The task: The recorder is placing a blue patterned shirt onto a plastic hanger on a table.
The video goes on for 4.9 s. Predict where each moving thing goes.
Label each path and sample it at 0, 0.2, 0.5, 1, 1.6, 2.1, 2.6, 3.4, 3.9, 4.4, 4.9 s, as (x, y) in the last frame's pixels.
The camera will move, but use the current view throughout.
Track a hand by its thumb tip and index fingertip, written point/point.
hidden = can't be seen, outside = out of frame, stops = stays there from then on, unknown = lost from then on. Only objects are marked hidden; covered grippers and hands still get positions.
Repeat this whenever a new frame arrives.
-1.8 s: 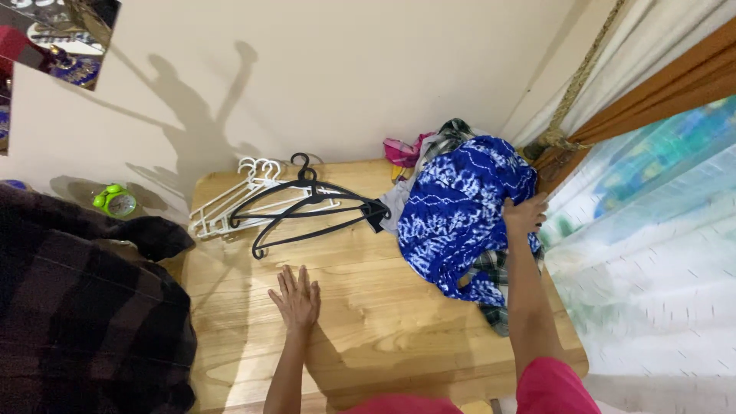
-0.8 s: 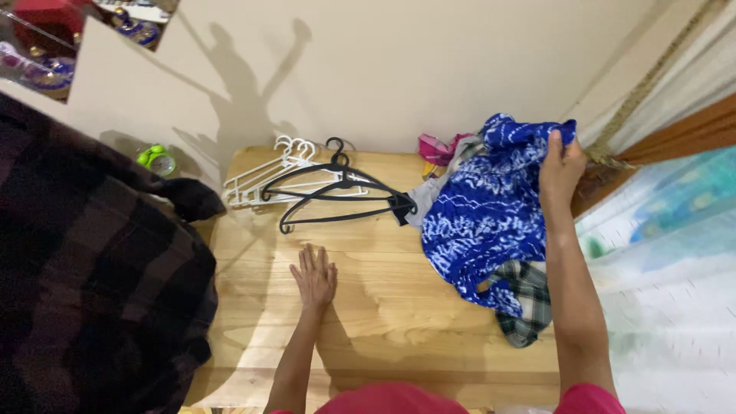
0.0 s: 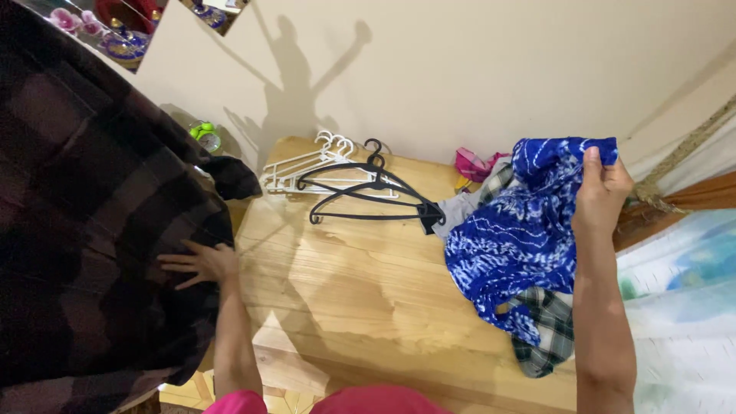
blue patterned shirt: (520, 230) (518, 241) (496, 239) (481, 245) (452, 197) (515, 223) (410, 293) (402, 289) (404, 277) (405, 277) (425, 264)
left hand: (218, 244)/(181, 239) (279, 219)/(264, 205) (378, 219)/(375, 192) (446, 255)/(451, 230) (379, 199)/(383, 191) (422, 260)/(434, 252) (322, 262)/(326, 260) (317, 261)/(319, 260) (339, 274)/(337, 272) (382, 278)/(372, 282) (342, 224)/(343, 235)
right hand: (593, 149)/(580, 156) (570, 151)/(559, 156) (544, 148)/(531, 152) (567, 146)/(547, 157) (599, 109)/(586, 114) (705, 146)/(696, 119) (456, 222)/(462, 205) (466, 279)/(471, 278) (466, 289)/(477, 293) (471, 299)/(484, 299) (526, 242)/(534, 227)

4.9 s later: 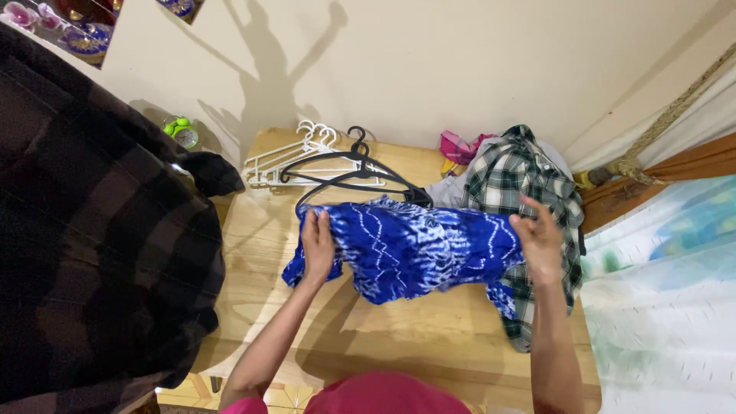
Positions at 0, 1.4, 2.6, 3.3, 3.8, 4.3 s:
blue patterned shirt: (412, 247) (392, 269) (383, 262) (385, 265) (385, 260) (380, 249)
left hand: (325, 213)/(327, 224) (329, 228)/(325, 230) (402, 307)/(390, 303) (396, 301)/(392, 299) (393, 296)/(389, 295) (390, 255)/(388, 254)
right hand: (513, 219)/(520, 203) (449, 262)/(455, 260) (416, 296)/(413, 287) (403, 308)/(405, 290) (404, 297)/(403, 292) (401, 260)/(404, 254)

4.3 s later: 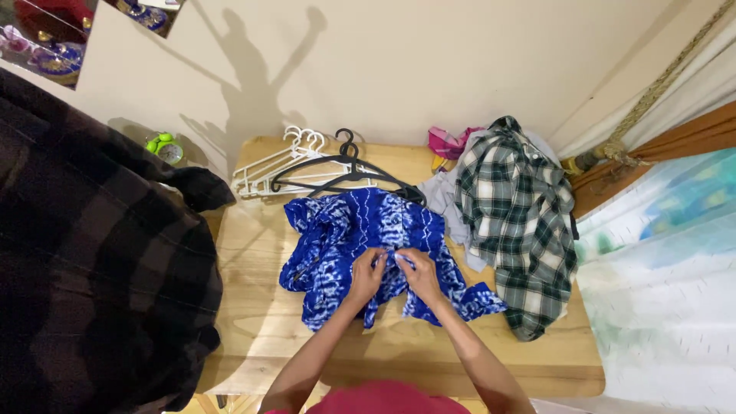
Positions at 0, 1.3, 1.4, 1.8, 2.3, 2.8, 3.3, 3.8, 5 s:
left hand: (385, 256)/(383, 254) (409, 257)/(411, 244) (411, 261)/(412, 248) (405, 250)/(401, 249) (394, 241)/(395, 245) (360, 235)/(362, 236) (393, 263)/(384, 256) (393, 252)/(382, 245) (392, 259)/(389, 247)
right hand: (396, 259)/(398, 254) (423, 247)/(418, 245) (424, 251)/(419, 248) (417, 246)/(411, 244) (405, 244)/(401, 239) (445, 232)/(436, 226) (406, 269)/(410, 251) (402, 250)/(402, 244) (401, 254)/(400, 249)

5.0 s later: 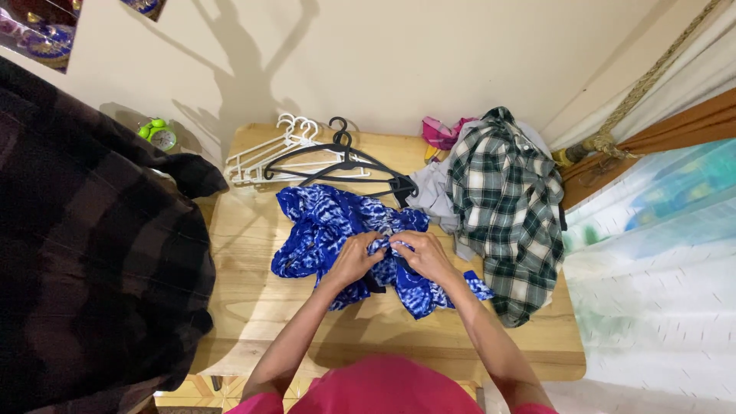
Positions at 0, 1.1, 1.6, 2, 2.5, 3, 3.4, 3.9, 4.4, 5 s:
left hand: (383, 251)/(381, 239) (388, 251)/(386, 239) (386, 240)/(383, 241) (380, 237)/(381, 242) (386, 254)/(372, 235) (374, 246)/(375, 232) (382, 242)/(375, 236) (379, 240)/(373, 230) (379, 238)/(379, 232) (381, 233)/(382, 227)
right hand: (392, 247)/(392, 241) (396, 245)/(397, 243) (394, 244)/(395, 240) (396, 244)/(397, 239) (417, 227)/(414, 223) (389, 253)/(397, 247) (392, 244)/(392, 237) (391, 241)/(389, 236) (391, 239)/(389, 231) (394, 236)/(392, 231)

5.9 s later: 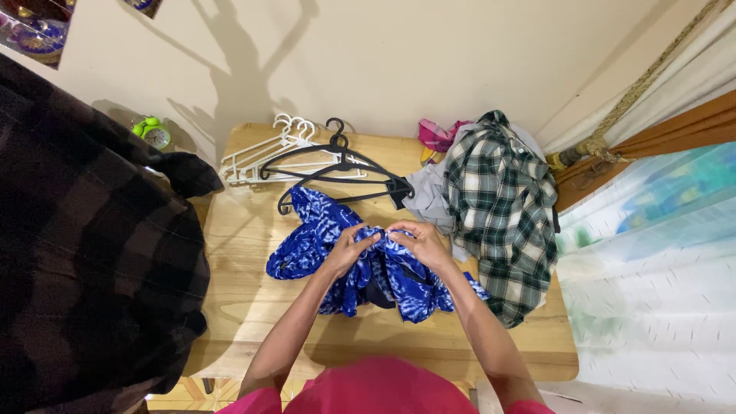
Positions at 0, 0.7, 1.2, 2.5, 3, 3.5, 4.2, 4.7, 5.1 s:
left hand: (379, 236)/(372, 226) (378, 231)/(377, 237) (382, 240)/(382, 236) (379, 243)/(379, 244) (376, 253)/(372, 250) (378, 254)/(370, 248) (378, 253)/(372, 247) (373, 241)/(375, 246) (384, 244)/(378, 240)

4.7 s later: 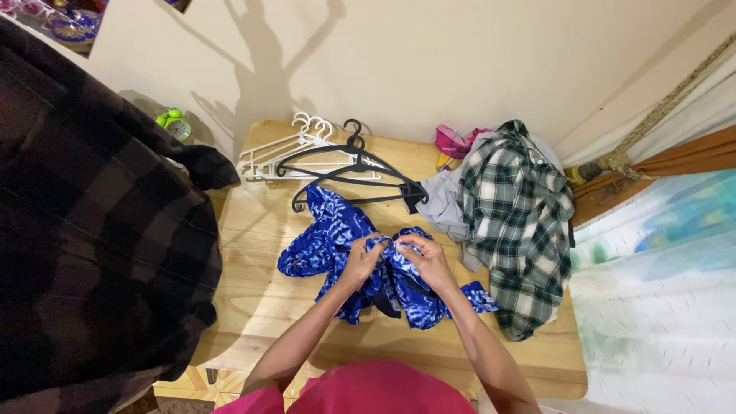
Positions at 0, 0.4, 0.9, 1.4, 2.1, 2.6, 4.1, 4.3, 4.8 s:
left hand: (386, 243)/(387, 249) (398, 247)/(391, 242) (392, 254)/(388, 252) (356, 235)/(354, 236) (360, 225)/(359, 220) (359, 227)/(352, 206) (381, 228)/(374, 235) stops
right hand: (398, 250)/(396, 245) (405, 245)/(402, 242) (403, 250)/(400, 247) (441, 244)/(440, 241) (384, 239)/(399, 236) (382, 238)/(387, 233) (387, 238)/(389, 232) stops

